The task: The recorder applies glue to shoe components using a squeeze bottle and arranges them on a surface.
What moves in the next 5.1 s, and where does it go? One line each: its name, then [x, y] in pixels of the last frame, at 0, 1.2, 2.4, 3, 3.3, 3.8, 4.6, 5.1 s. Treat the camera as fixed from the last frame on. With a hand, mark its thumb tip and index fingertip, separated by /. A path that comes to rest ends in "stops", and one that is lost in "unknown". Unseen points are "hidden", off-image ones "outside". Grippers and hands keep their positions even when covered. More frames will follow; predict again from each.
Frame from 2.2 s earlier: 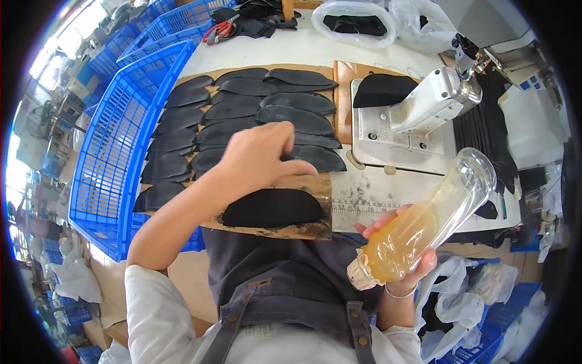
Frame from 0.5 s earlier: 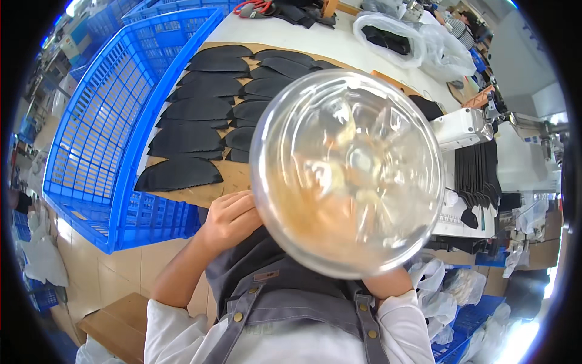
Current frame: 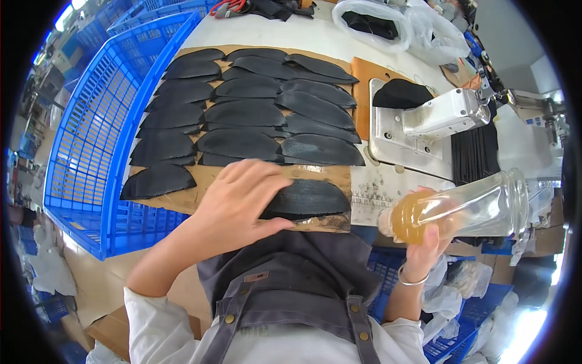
clear squeeze bottle of amber glue: [455, 211] [429, 209] [411, 197] [421, 202] [429, 204] [345, 150] [420, 193] [436, 181]
black crescent shoe piece: [305, 197] [310, 199] [158, 13] [209, 57] [200, 54] stops
left hand: [286, 221]/[283, 184] [325, 222]/[330, 194] [162, 24]/[153, 24] [204, 59]/[200, 50] [200, 68]/[196, 56] [240, 221]/[242, 211] [240, 216]/[242, 209] [240, 215]/[241, 209]
right hand: [429, 224]/[446, 190] [422, 230]/[403, 194] [426, 226]/[381, 184] [433, 225]/[399, 188] [435, 231]/[406, 188] [258, 220]/[280, 145] [342, 226]/[382, 158] [372, 214]/[383, 184]

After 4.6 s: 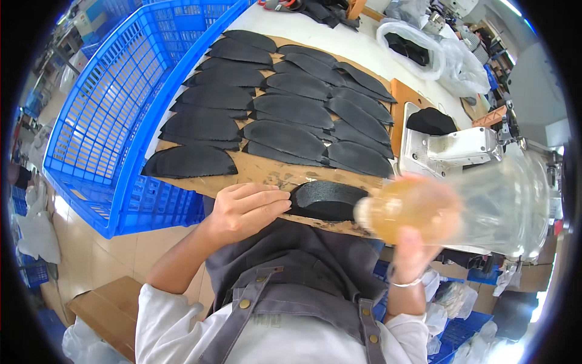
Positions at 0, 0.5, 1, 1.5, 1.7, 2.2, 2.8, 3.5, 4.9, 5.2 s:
clear squeeze bottle of amber glue: [455, 209] [455, 203] [454, 229] [452, 227] [452, 228] [448, 227] [433, 218] [432, 213] [416, 182] [388, 170]
black crescent shoe piece: [329, 199] [329, 199] [329, 199] [329, 199] [329, 199] [322, 200] [326, 201] [199, 29] [242, 52] [242, 52]
left hand: [277, 209]/[283, 203] [279, 209]/[284, 203] [347, 225]/[362, 188] [353, 226]/[370, 185] [364, 226]/[383, 185] [366, 227]/[376, 212] [365, 214]/[368, 200] [214, 29]/[203, 28] [279, 213]/[287, 203] [277, 213]/[284, 205]
right hand: [393, 229]/[425, 177] [396, 224]/[414, 199] [439, 244]/[441, 212] [436, 247]/[430, 213] [436, 248]/[430, 213] [439, 246]/[429, 214] [444, 239]/[412, 204] [446, 232]/[416, 199] [336, 217]/[370, 149] [300, 211]/[326, 155]

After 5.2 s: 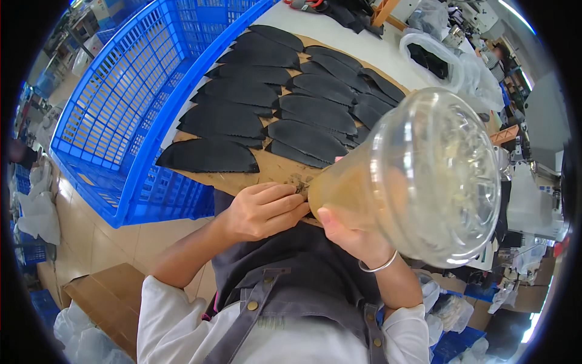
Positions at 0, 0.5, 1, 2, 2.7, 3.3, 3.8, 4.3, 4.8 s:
clear squeeze bottle of amber glue: [409, 182] [472, 222] [415, 218] [464, 244] [455, 240] [454, 240] [452, 239] stops
left hand: [295, 215]/[303, 207] [297, 212]/[306, 207] [290, 213]/[300, 207] [364, 234]/[387, 201] [363, 243]/[382, 200] unknown
right hand: [320, 215]/[351, 162] [424, 233]/[458, 209] [348, 230]/[378, 187] [456, 259]/[449, 229] [452, 257]/[437, 226] [451, 257]/[436, 227] [450, 255]/[434, 225] stops

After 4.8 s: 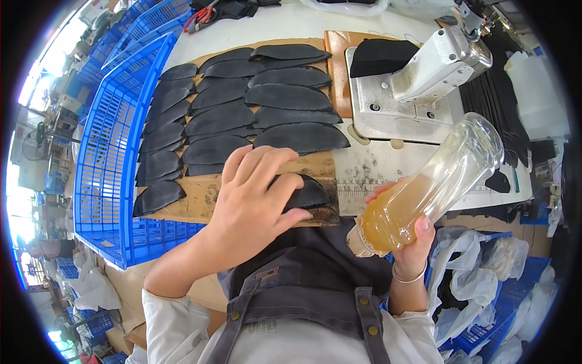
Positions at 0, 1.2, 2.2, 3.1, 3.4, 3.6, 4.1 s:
clear squeeze bottle of amber glue: [427, 189] [390, 199] [403, 202] [265, 145] [278, 144] [320, 129] [312, 204]
black crescent shoe piece: [296, 193] [271, 160] [176, 115] [164, 120] stops
left hand: [296, 213]/[296, 187] [247, 170]/[240, 166] [177, 120]/[171, 123] [231, 221]/[228, 212] stops
right hand: [426, 218]/[399, 180] [399, 242]/[348, 190] [424, 233]/[380, 183] [227, 222]/[210, 167] [239, 213]/[229, 158] [274, 201]/[268, 147] [239, 230]/[264, 163]

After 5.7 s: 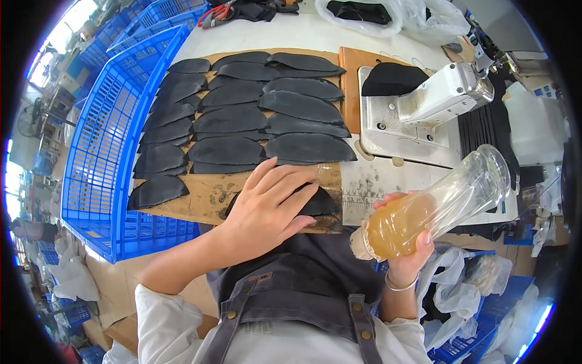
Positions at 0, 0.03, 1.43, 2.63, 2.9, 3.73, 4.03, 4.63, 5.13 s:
clear squeeze bottle of amber glue: [432, 206] [432, 206] [387, 196] [350, 170] [308, 162] [420, 202] [307, 190] [451, 210] [435, 209]
black crescent shoe piece: [296, 200] [296, 200] [182, 138] [164, 139] stops
left hand: [307, 223]/[314, 189] [306, 224]/[313, 191] [157, 148]/[154, 150] [226, 219]/[219, 214] [234, 224]/[235, 214] [233, 221]/[234, 214] [229, 224]/[229, 215] [299, 225]/[304, 180] [306, 229]/[309, 195]
right hand: [429, 232]/[410, 189] [428, 232]/[410, 189] [400, 229]/[360, 184] [287, 229]/[313, 149] [242, 228]/[248, 162] [346, 220]/[391, 163] [262, 227]/[262, 182] [429, 235]/[441, 190] [440, 237]/[409, 191]

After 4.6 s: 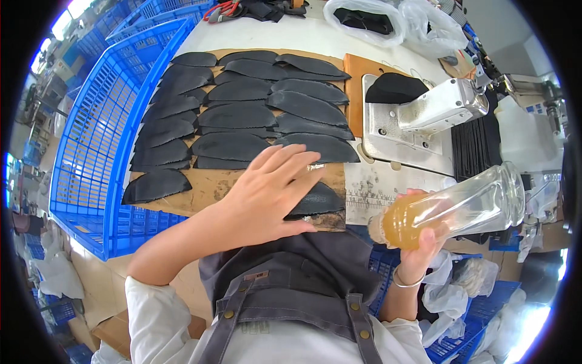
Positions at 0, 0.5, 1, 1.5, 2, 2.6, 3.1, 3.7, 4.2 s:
clear squeeze bottle of amber glue: [447, 209] [433, 208] [402, 198] [402, 197] [405, 201] [344, 177] [326, 153] [387, 200] [443, 181]
black crescent shoe piece: [311, 198] [311, 198] [301, 196] [157, 143] [169, 156] [161, 157] stops
left hand: [306, 222]/[313, 178] [312, 226]/[317, 193] [315, 209]/[309, 184] [136, 145]/[126, 151] [172, 164]/[161, 164] [235, 219]/[240, 207] [241, 219]/[244, 211] [237, 216]/[241, 209] [239, 216]/[234, 210]
right hand: [429, 230]/[437, 192] [438, 233]/[409, 192] [422, 226]/[375, 187] [425, 219]/[382, 181] [426, 223]/[386, 181] [271, 230]/[294, 147] [254, 214]/[262, 160] [310, 233]/[357, 152] [379, 205]/[417, 172]

